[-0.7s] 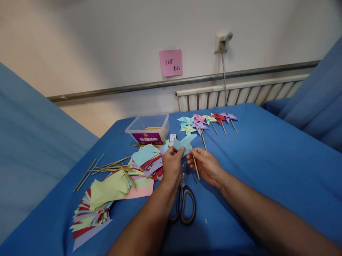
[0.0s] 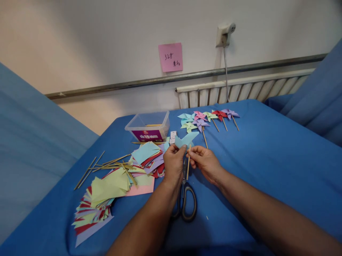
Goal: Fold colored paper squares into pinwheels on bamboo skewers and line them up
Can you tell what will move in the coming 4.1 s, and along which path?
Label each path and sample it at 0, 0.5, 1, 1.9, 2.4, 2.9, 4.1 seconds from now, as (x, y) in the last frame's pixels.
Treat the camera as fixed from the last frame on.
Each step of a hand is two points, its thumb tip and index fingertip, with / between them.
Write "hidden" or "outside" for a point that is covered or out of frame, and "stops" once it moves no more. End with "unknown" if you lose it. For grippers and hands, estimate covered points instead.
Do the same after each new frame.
light blue paper pinwheel: (185, 141) (185, 141) (179, 142) (173, 140) (179, 142) (183, 141) (190, 141)
bamboo skewer: (189, 163) (190, 155) (191, 157) (180, 167) (190, 167) (193, 164) (193, 162)
left hand: (187, 145)/(184, 147) (186, 145)/(183, 147) (180, 143)/(177, 146) (175, 142)/(171, 143) (180, 143)/(177, 146) (185, 144)/(182, 148) (188, 147)/(186, 147)
right hand: (188, 152)/(189, 154) (194, 145)/(196, 149) (204, 141)/(194, 153) (183, 169)/(180, 171) (183, 159)/(185, 159) (188, 151)/(189, 156) (190, 150)/(190, 155)

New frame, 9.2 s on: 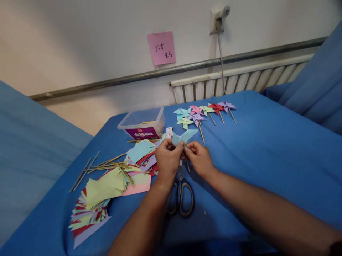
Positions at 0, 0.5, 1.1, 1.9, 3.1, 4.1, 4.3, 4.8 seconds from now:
light blue paper pinwheel: (184, 138) (183, 136) (188, 137) (180, 141) (183, 144) (185, 146) (186, 146) (191, 153)
bamboo skewer: (187, 160) (188, 158) (187, 157) (182, 163) (182, 166) (179, 166) (178, 168) (181, 171)
left hand: (184, 142)/(179, 144) (184, 142)/(180, 142) (175, 138)/(172, 135) (182, 142)/(178, 139) (184, 143)/(181, 141) (188, 145)/(184, 143) (189, 146)/(185, 143) (194, 151)/(190, 146)
right hand: (182, 147)/(185, 151) (183, 146)/(187, 151) (186, 144)/(185, 142) (184, 149)/(182, 149) (196, 135)/(194, 141) (191, 140)/(191, 141) (191, 140)/(192, 142) (192, 141)/(189, 142)

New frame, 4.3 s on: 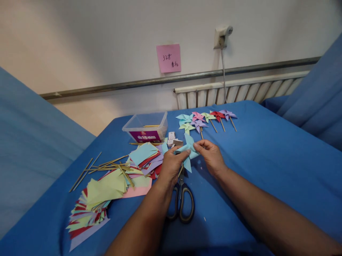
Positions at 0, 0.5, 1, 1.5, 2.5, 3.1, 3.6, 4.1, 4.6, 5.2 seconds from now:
light blue paper pinwheel: (189, 151) (194, 157) (195, 158) (195, 158) (190, 157) (184, 148) (181, 147) (181, 147) (186, 150) (186, 151)
bamboo skewer: (181, 171) (183, 175) (183, 177) (182, 177) hidden (181, 169) (192, 167) (193, 167) (194, 166) (199, 165)
left hand: (192, 150)/(187, 148) (197, 156)/(193, 151) (198, 157)/(194, 154) (199, 157)/(193, 155) (196, 155)/(191, 151) (186, 148)/(182, 144) (181, 147)/(178, 145) (182, 147)/(178, 146) (187, 150)/(185, 146) (187, 150)/(182, 149)
right hand: (194, 145)/(195, 147) (196, 146)/(192, 147) (197, 148)/(191, 149) (196, 141)/(193, 147) (192, 152)/(186, 148) (193, 145)/(194, 147) (182, 163)/(186, 161) (183, 165)/(185, 156) (186, 152)/(188, 152) (187, 154)/(187, 152)

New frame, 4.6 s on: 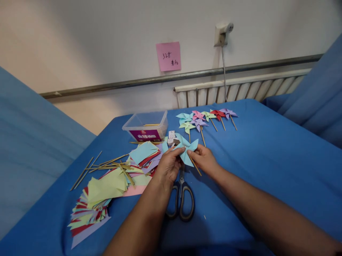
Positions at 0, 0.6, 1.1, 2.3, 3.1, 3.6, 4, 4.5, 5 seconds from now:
left hand: (187, 149)/(185, 145) (187, 149)/(183, 148) (182, 147)/(178, 149) (185, 147)/(179, 151) (187, 147)/(180, 152) (187, 147)/(180, 153) (186, 147)/(179, 152) (186, 147)/(180, 152) (182, 145)/(177, 149)
right hand: (186, 151)/(188, 151) (187, 152)/(187, 150) (184, 159)/(183, 147) (185, 156)/(187, 152) (186, 155)/(190, 155) (188, 153)/(191, 156) (186, 155)/(190, 152) (188, 153)/(190, 156) (189, 158)/(190, 150)

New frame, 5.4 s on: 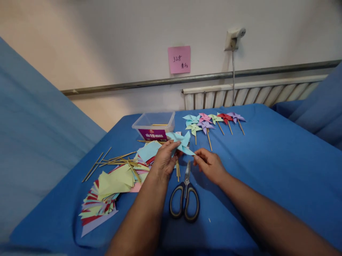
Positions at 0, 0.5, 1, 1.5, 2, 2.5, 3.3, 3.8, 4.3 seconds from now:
light blue paper pinwheel: (181, 142) (182, 145) (189, 150) (194, 151) (192, 150) (188, 147) (187, 143) (187, 144) (181, 142)
bamboo skewer: hidden hidden (193, 173) (195, 176) (192, 172) (191, 166) (192, 159) (191, 161) (187, 155)
left hand: (183, 142)/(178, 143) (184, 144)/(181, 143) (189, 148)/(187, 146) (193, 150)/(191, 150) (193, 149)/(189, 149) (188, 145)/(185, 145) (186, 144)/(183, 146) (188, 144)/(184, 147) (183, 141)/(179, 143)
right hand: (194, 158)/(193, 159) (191, 162)/(194, 165) (193, 157)/(195, 158) (198, 151)/(199, 155) (204, 144)/(200, 152) (187, 168)/(189, 168) (190, 161)/(192, 164) (188, 162)/(191, 166) (186, 162)/(191, 163)

